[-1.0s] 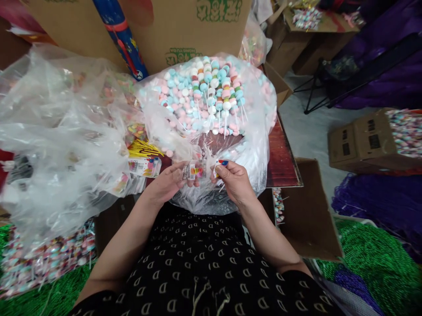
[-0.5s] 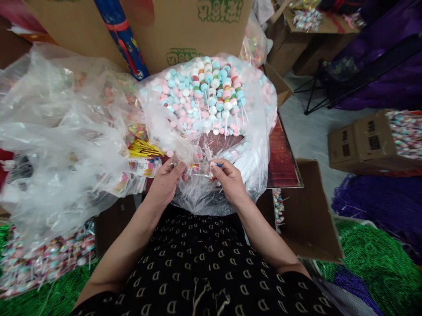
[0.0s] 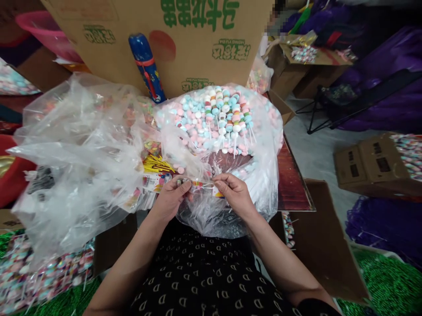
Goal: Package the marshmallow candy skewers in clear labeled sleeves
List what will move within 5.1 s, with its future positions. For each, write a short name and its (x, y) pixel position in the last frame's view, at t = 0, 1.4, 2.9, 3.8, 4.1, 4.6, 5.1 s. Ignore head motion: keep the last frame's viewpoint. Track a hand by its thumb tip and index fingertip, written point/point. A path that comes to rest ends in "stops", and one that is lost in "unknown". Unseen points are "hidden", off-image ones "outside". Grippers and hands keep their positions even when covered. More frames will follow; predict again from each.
clear labeled candy sleeve: (201, 186) (171, 169) (174, 186) (190, 187) (183, 195) (187, 193) (202, 188)
marshmallow candy skewer: hidden (193, 119) (232, 175) (213, 185) (214, 180) (202, 172) (209, 155)
left hand: (192, 181)/(189, 184) (157, 167)/(160, 177) (171, 170)/(166, 176) (201, 177)/(199, 171) (180, 161)/(185, 158) (168, 160)/(179, 161) (196, 179)/(192, 180)
right hand: (214, 182)/(212, 182) (198, 136)/(197, 138) (260, 188)/(255, 189) (233, 205)/(223, 205) (225, 208)/(221, 206) (208, 200)/(200, 192) (220, 180)/(214, 175)

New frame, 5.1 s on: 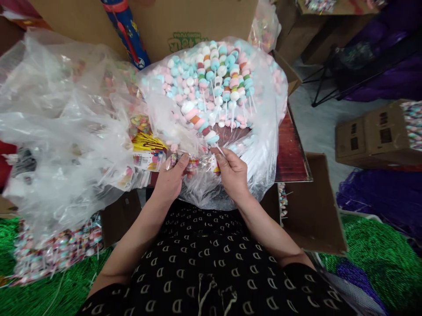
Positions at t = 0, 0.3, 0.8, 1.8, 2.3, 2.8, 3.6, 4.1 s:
clear labeled candy sleeve: (196, 162) (197, 159) (178, 149) (188, 153) (193, 144) (202, 155) (194, 157) (191, 156)
marshmallow candy skewer: (202, 126) (220, 115) (222, 157) (224, 166) (247, 160) (219, 143) (224, 132) (240, 106)
left hand: (190, 152)/(185, 155) (181, 144)/(176, 157) (163, 135)/(168, 154) (183, 141)/(170, 146) (193, 133)/(168, 137) (200, 151)/(188, 158) unknown
right hand: (216, 153)/(209, 149) (221, 147)/(213, 148) (240, 181)/(229, 183) (251, 177)/(236, 178) (272, 173)/(250, 179) (234, 160)/(215, 165) (218, 154)/(215, 161) (246, 124)/(241, 148)

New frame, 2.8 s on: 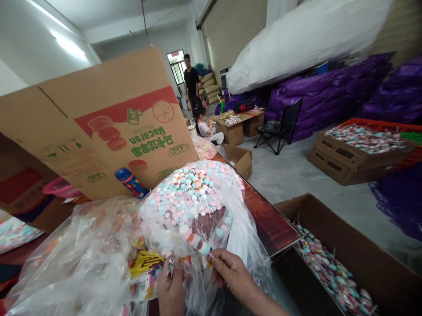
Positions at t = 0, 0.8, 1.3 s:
clear labeled candy sleeve: (187, 262) (180, 268) (180, 266)
marshmallow candy skewer: (197, 243) (197, 232) (194, 216)
right hand: (208, 258)/(204, 267) (195, 257)/(201, 263) (198, 229)/(210, 243)

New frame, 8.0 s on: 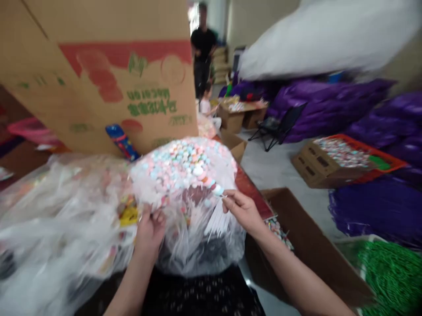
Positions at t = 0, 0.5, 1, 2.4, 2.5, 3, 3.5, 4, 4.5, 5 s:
clear labeled candy sleeve: (157, 211) (158, 214) (165, 215) (171, 217) (171, 216) (176, 218) (183, 222) (188, 225) (171, 217) (171, 217)
marshmallow candy skewer: (212, 185) (195, 211) (200, 212) (204, 219) (204, 219) (204, 201) (196, 201) (189, 208) (199, 205) (204, 221)
left hand: (149, 204)/(148, 216) (147, 204)/(150, 216) (150, 204)/(150, 217) (160, 206)/(155, 218) (160, 206)/(156, 218) (163, 206)/(160, 220) (174, 212)/(166, 222) (176, 217)/(173, 227) (160, 206)/(161, 221) (160, 205)/(160, 220)
right hand: (222, 202)/(218, 201) (212, 219)/(209, 219) (218, 216)/(214, 217) (221, 222)/(218, 224) (221, 222)/(217, 224) (214, 216)/(215, 215) (196, 221)/(196, 219) (194, 228)/(195, 231) (209, 222)/(206, 226) (221, 230)/(218, 233)

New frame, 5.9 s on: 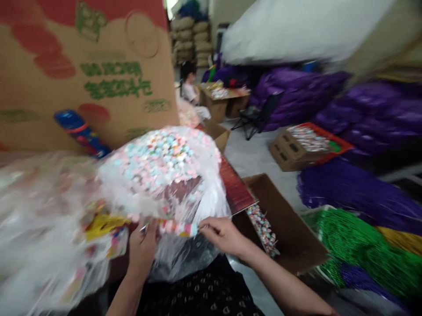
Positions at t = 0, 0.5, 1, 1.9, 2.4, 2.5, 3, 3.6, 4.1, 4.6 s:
clear labeled candy sleeve: (166, 226) (160, 220) (153, 213) (158, 209) (154, 214) (156, 211) (148, 207) (181, 225) (187, 209) (155, 205)
marshmallow candy skewer: (178, 228) (160, 217) (160, 219) (160, 211) (156, 214) (158, 212) (150, 209) (181, 228) (186, 211) (155, 207)
right hand: (201, 229)/(198, 234) (183, 232)/(178, 225) (176, 231)/(180, 241) (182, 232)/(177, 235) (181, 227)/(177, 230) (181, 227)/(176, 230) (174, 237)/(172, 240) (186, 233)/(172, 222) (169, 221)/(177, 212) (178, 205)/(174, 208)

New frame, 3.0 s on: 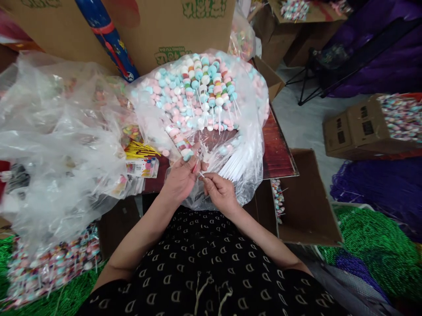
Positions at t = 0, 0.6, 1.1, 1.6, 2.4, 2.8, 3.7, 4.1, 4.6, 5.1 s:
clear labeled candy sleeve: (181, 143) (215, 169) (218, 158) (186, 144) (178, 146) (165, 146) (90, 161) (89, 162) stops
marshmallow candy skewer: (182, 146) (214, 172) (217, 159) (186, 147) (178, 149) (166, 149) (93, 164) (92, 165) stops
left hand: (201, 153)/(203, 148) (218, 188)/(206, 201) (207, 174)/(202, 175) (193, 157)/(191, 168) (186, 160)/(185, 171) (177, 159)/(177, 169) (108, 171)/(125, 178) (105, 171)/(122, 179) stops
right hand: (203, 178)/(199, 181) (222, 177)/(203, 164) (199, 162)/(207, 158) (206, 153)/(202, 154) (234, 152)/(229, 152) (231, 160)/(226, 161) (151, 150)/(152, 152) (153, 147)/(155, 148) (151, 148)/(153, 149) (151, 148)/(153, 152)

